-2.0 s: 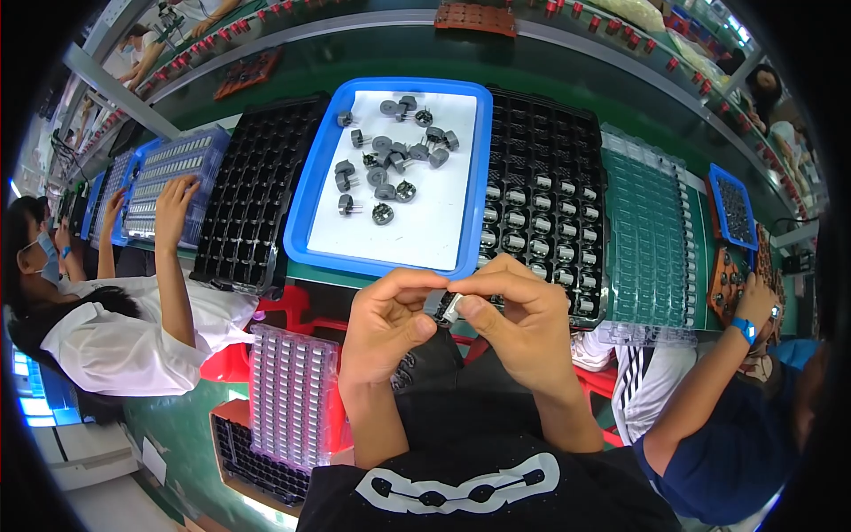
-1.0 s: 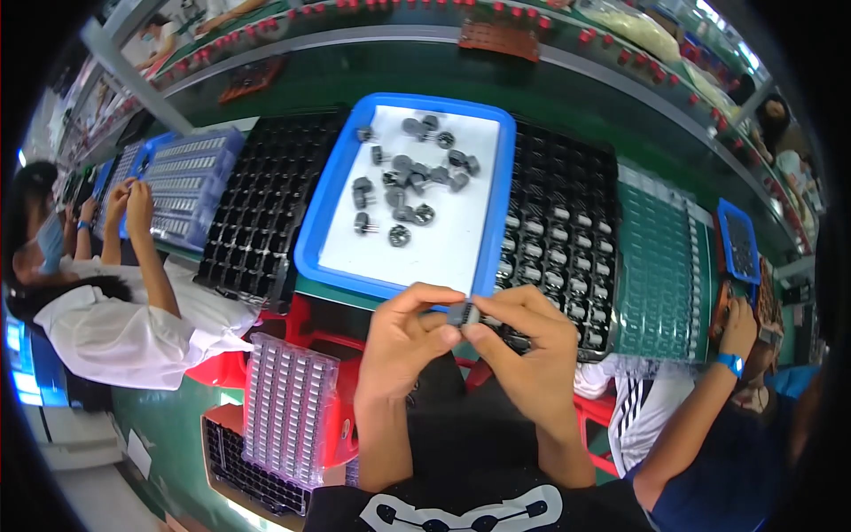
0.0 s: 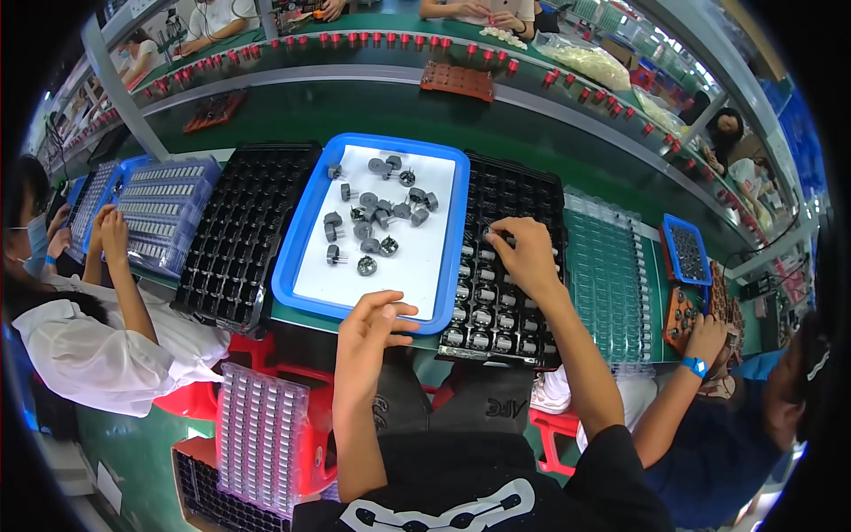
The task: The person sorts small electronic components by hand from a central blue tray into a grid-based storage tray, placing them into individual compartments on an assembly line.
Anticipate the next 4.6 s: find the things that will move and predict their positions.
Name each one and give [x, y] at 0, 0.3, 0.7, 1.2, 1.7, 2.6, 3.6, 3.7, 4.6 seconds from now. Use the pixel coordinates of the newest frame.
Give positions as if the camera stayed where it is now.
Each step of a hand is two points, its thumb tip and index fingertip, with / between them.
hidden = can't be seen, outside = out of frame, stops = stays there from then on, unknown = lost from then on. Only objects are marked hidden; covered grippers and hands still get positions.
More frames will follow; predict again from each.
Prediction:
gray round component: [367, 266] [376, 261] [358, 267] [367, 266] [377, 264] [375, 261] [378, 295] [382, 293] [409, 308]
small silver-white part: hidden hidden hidden hidden hidden hidden [497, 276] [480, 279] [419, 308]
left hand: [388, 305]/[400, 294] [375, 271]/[362, 260] [369, 268]/[352, 261] [373, 266]/[357, 265] [385, 265]/[366, 263] [385, 263]/[366, 263] [347, 289]/[374, 277] [350, 287]/[377, 276] [387, 306]/[405, 282]
right hand: [491, 240]/[493, 234] [496, 240]/[497, 235] [532, 235]/[533, 223] [624, 219]/[631, 219] [631, 209]/[635, 206] [631, 211]/[636, 208] [508, 287]/[493, 266] [491, 292]/[476, 270] [434, 322]/[416, 268]

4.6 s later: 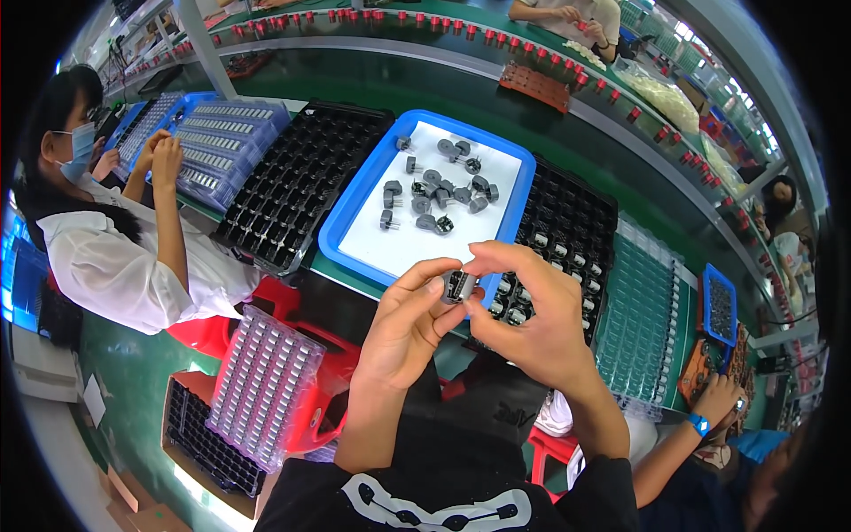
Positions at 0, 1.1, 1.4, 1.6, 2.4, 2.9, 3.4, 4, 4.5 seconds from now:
gray round component: [456, 286] [454, 287] [456, 289] [478, 289] [501, 287] [489, 307] [499, 307] [530, 224] [521, 228]
small silver-white part: [468, 286] hidden hidden hidden [506, 282] hidden hidden hidden hidden
left hand: [435, 279]/[456, 262] [433, 276]/[456, 264] [436, 272]/[462, 269] [456, 274]/[472, 275] [497, 300]/[495, 269] [483, 315]/[488, 290] [491, 317]/[499, 291] [472, 311]/[473, 280] [474, 322]/[463, 306]
right hand: [477, 304]/[476, 246] [471, 303]/[469, 277] [471, 312]/[474, 288] [496, 311]/[499, 295] [516, 285]/[514, 276] [501, 325]/[503, 306] [504, 326]/[514, 308] [532, 236]/[535, 226] [527, 236]/[529, 230]

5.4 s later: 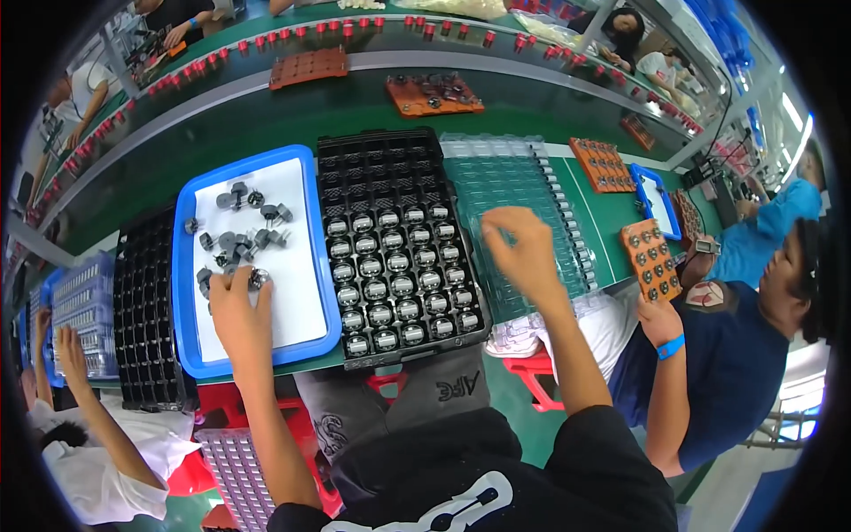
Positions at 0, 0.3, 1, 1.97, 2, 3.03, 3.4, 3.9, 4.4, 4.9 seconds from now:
gray round component: [258, 278] [262, 299] [271, 297] [256, 307] [258, 310] [317, 395] [324, 396] [332, 385] [357, 354] hidden
small silver-white part: hidden hidden hidden [513, 142] [503, 149] [327, 388] [335, 388] [343, 377] hidden hidden
left hand: [264, 289]/[248, 273] [271, 304]/[255, 295] [282, 301]/[261, 294] [272, 311]/[254, 297] [271, 314]/[253, 300] [314, 402]/[330, 359] [322, 400]/[337, 363] [320, 382]/[331, 335] [331, 345]/[353, 330] [291, 349]/[318, 334]
right hand: [489, 229]/[488, 221] [541, 167]/[543, 161] [547, 147]/[552, 138] [519, 145]/[520, 138] [507, 149]/[504, 142] [347, 394]/[321, 378] [355, 397]/[330, 382] [362, 391]/[341, 371] [375, 347]/[365, 336] [445, 187]/[452, 184]

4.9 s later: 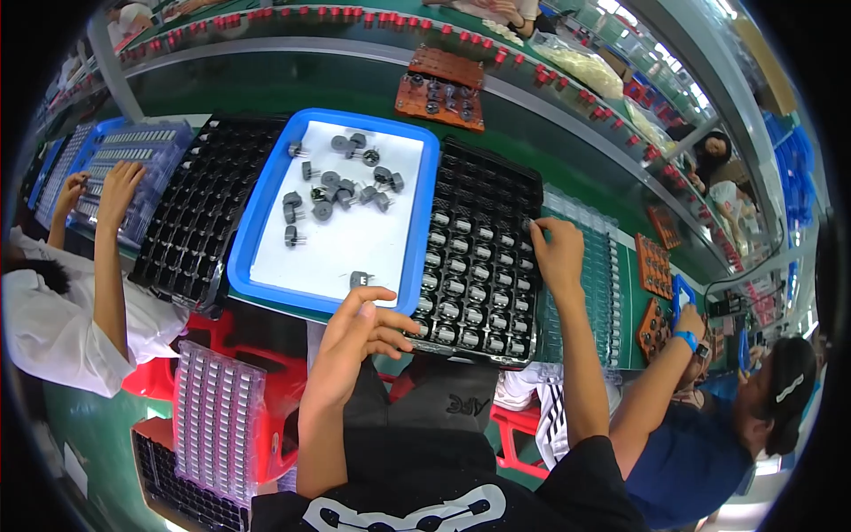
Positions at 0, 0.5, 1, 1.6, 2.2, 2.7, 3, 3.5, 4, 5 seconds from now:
gray round component: [359, 279] [359, 279] [359, 279] [359, 279] [359, 279] [359, 279] [359, 279] [359, 279] [356, 267] [394, 345]
small silver-white part: hidden hidden hidden hidden hidden [613, 351] [610, 360] [587, 346] [549, 325] [404, 345]
left hand: [367, 301]/[392, 299] [362, 286]/[386, 288] [347, 284]/[353, 279] outside outside [318, 318]/[318, 315] [295, 305]/[297, 303] [329, 288]/[327, 280] [359, 268]/[362, 256] [376, 319]/[403, 333]
right hand: [534, 225]/[539, 226] [531, 230]/[534, 231] [536, 228]/[535, 229] [562, 289]/[556, 274] [552, 339]/[551, 328] [617, 356]/[620, 354] [610, 365]/[614, 365] [622, 365]/[629, 368] [551, 333]/[557, 320] [412, 360]/[410, 336]

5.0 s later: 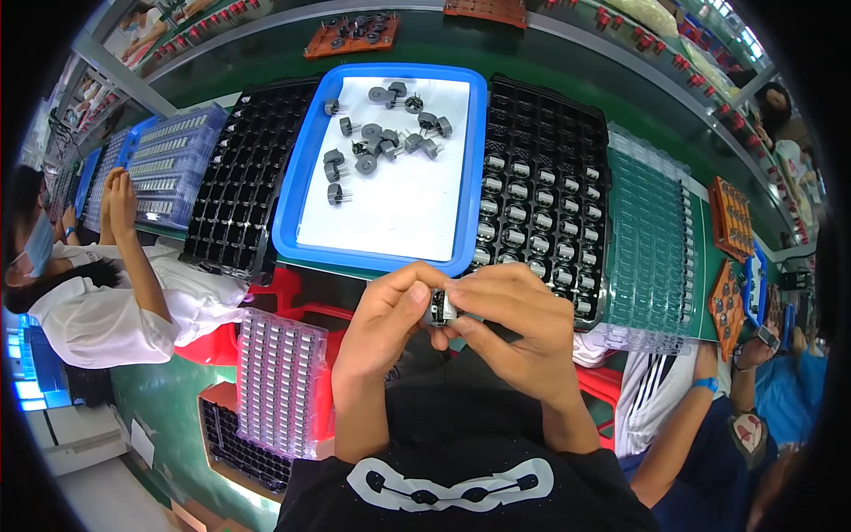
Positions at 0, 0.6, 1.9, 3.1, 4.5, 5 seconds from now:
gray round component: [437, 307] [444, 304] [442, 300] [476, 302] [573, 165] [573, 165]
gray round component: [412, 142] [412, 142] [412, 142] [412, 142] [428, 152] [413, 168]
gray round component: [429, 148] [429, 148] [429, 148] [429, 148] hidden [445, 186]
left hand: [418, 278]/[452, 293] [427, 275]/[459, 289] [421, 272]/[455, 289] [437, 282]/[475, 295] [433, 157]/[426, 147] [409, 173]/[405, 176]
right hand: [459, 323]/[454, 298] [462, 319]/[460, 294] [450, 312]/[451, 292] [495, 317]/[494, 300] [664, 308]/[673, 301] [680, 314]/[685, 318]

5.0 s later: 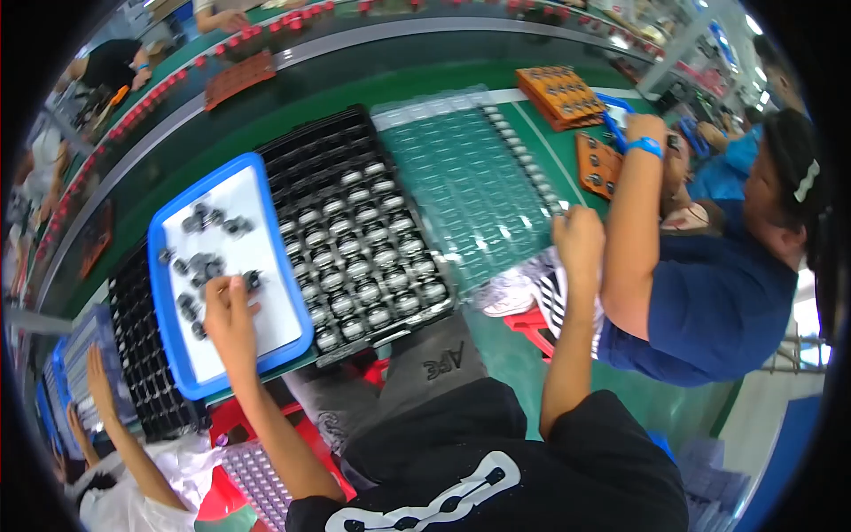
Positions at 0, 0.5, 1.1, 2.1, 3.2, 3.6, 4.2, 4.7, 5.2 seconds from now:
gray round component: [233, 275] [225, 302] [229, 311] [322, 384] [311, 384] [271, 383] [273, 345] [287, 360] [287, 361]
gray round component: [251, 281] [261, 271] [273, 260] stops
small silver-white part: hidden hidden [497, 240] [342, 362] [354, 361] [353, 351] [322, 319] [303, 355] [307, 352]
left hand: [234, 280]/[237, 282] [237, 284]/[234, 289] [242, 297]/[233, 302] [337, 376]/[330, 362] [328, 377]/[315, 363] [271, 385]/[271, 363] [269, 355]/[268, 319] [290, 375]/[284, 336] [289, 371]/[287, 335]
right hand: [560, 219]/[569, 218] [571, 214]/[580, 210] [505, 233]/[497, 225] [348, 362]/[343, 357] [362, 371]/[351, 356] [359, 359]/[348, 345] [334, 334]/[320, 301] [313, 366]/[297, 338] [315, 364]/[296, 341]

